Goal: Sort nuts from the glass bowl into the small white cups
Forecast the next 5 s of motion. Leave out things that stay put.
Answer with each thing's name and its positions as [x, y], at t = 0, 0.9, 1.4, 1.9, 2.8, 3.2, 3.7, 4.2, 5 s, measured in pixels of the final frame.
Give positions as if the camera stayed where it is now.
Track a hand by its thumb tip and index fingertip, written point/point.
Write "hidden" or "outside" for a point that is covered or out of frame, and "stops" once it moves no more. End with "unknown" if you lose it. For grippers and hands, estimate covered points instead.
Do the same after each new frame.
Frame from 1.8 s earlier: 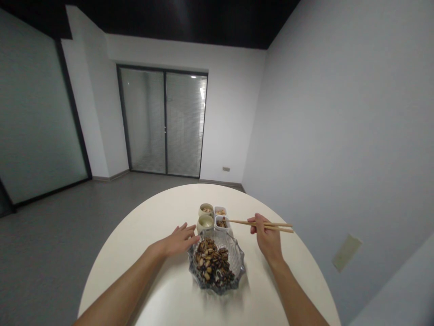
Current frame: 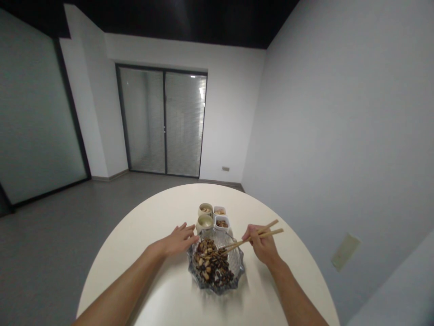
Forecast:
pair of wooden chopsticks: [249, 239] [250, 238] [246, 239] [251, 235] [253, 233] [251, 232] [253, 230] [253, 230] [257, 225]
small dark dried fruit piece: hidden hidden hidden hidden hidden hidden [222, 241] [223, 242] [221, 222]
right hand: [248, 226]/[243, 242] [247, 224]/[241, 238] [243, 224]/[239, 240] [249, 221]/[243, 237] [250, 221]/[243, 235] [248, 220]/[241, 233] [251, 217]/[244, 231] [252, 215]/[245, 230] [256, 214]/[246, 223]

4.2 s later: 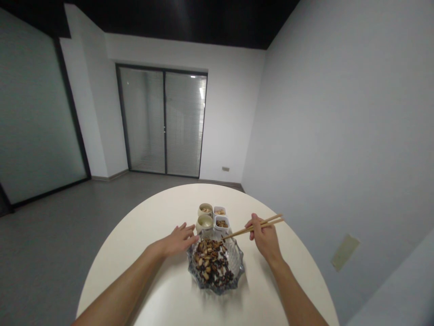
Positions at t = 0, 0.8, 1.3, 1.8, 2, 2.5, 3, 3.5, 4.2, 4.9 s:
pair of wooden chopsticks: [253, 228] [257, 224] [252, 224] [250, 224] [251, 224] [246, 233] [244, 235] [249, 231] stops
small dark dried fruit piece: [224, 240] [221, 221] hidden hidden hidden hidden hidden hidden hidden hidden
right hand: [252, 214]/[246, 228] [257, 213]/[246, 221] [249, 215]/[241, 221] [247, 216]/[240, 221] [248, 215]/[241, 221] [245, 222]/[238, 234] [240, 223]/[236, 237] [246, 220]/[239, 232] [248, 218]/[241, 230] [249, 217]/[241, 228]

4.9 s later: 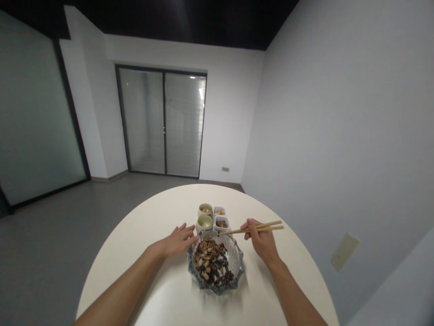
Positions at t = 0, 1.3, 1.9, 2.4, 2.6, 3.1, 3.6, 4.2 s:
pair of wooden chopsticks: [251, 230] [250, 225] [251, 229] [242, 237] [241, 238] [243, 236] [246, 232] [247, 229]
small pale nut: hidden hidden hidden hidden hidden hidden [214, 238] [212, 229]
right hand: [248, 218]/[241, 229] [245, 217]/[239, 224] [244, 221]/[238, 229] [239, 225]/[235, 238] [239, 226]/[234, 239] [241, 224]/[235, 236] [244, 220]/[238, 231] [244, 220]/[237, 230]

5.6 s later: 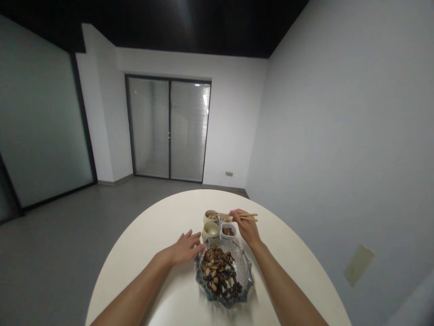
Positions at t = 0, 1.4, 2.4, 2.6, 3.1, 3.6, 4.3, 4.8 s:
pair of wooden chopsticks: [235, 216] [253, 249] [252, 250] [254, 248] [257, 245] [262, 247] [250, 255] [251, 253]
right hand: [232, 210]/[229, 218] [248, 237]/[243, 250] [248, 239]/[243, 251] [251, 237]/[246, 248] [252, 235]/[248, 247] [260, 233]/[254, 247] [248, 241]/[244, 256] [248, 240]/[245, 254]

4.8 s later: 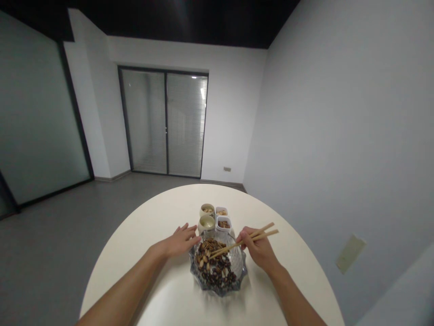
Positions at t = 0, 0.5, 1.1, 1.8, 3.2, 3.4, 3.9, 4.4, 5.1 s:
pair of wooden chopsticks: [242, 243] [240, 243] [241, 244] [245, 238] [250, 233] [250, 233] [246, 227] [227, 205] [251, 223]
small pale nut: hidden hidden hidden hidden [218, 241] [218, 240] [212, 226] [206, 206] hidden
right hand: [239, 230]/[236, 243] [234, 233]/[235, 247] [238, 232]/[236, 245] [241, 227]/[238, 241] [246, 223]/[243, 235] [246, 223]/[242, 235] [241, 217]/[237, 229] [222, 198]/[221, 209] [249, 211]/[241, 223]

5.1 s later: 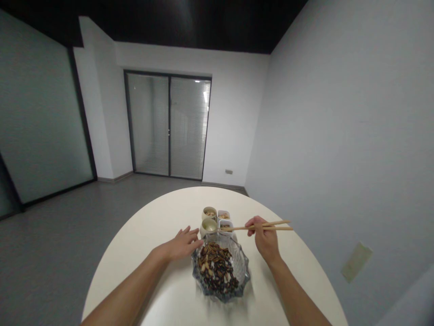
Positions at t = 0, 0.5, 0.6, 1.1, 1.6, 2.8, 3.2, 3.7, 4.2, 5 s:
pair of wooden chopsticks: [256, 227] [254, 240] [253, 241] [252, 241] [253, 241] [252, 239] [251, 239] [252, 239] [252, 240] [228, 209]
right hand: [254, 216]/[245, 228] [249, 230]/[247, 244] [248, 230]/[247, 245] [247, 231]/[246, 245] [247, 230]/[246, 244] [248, 228]/[246, 242] [248, 228]/[245, 242] [248, 229]/[246, 243] [247, 229]/[246, 243] [222, 203]/[222, 214]

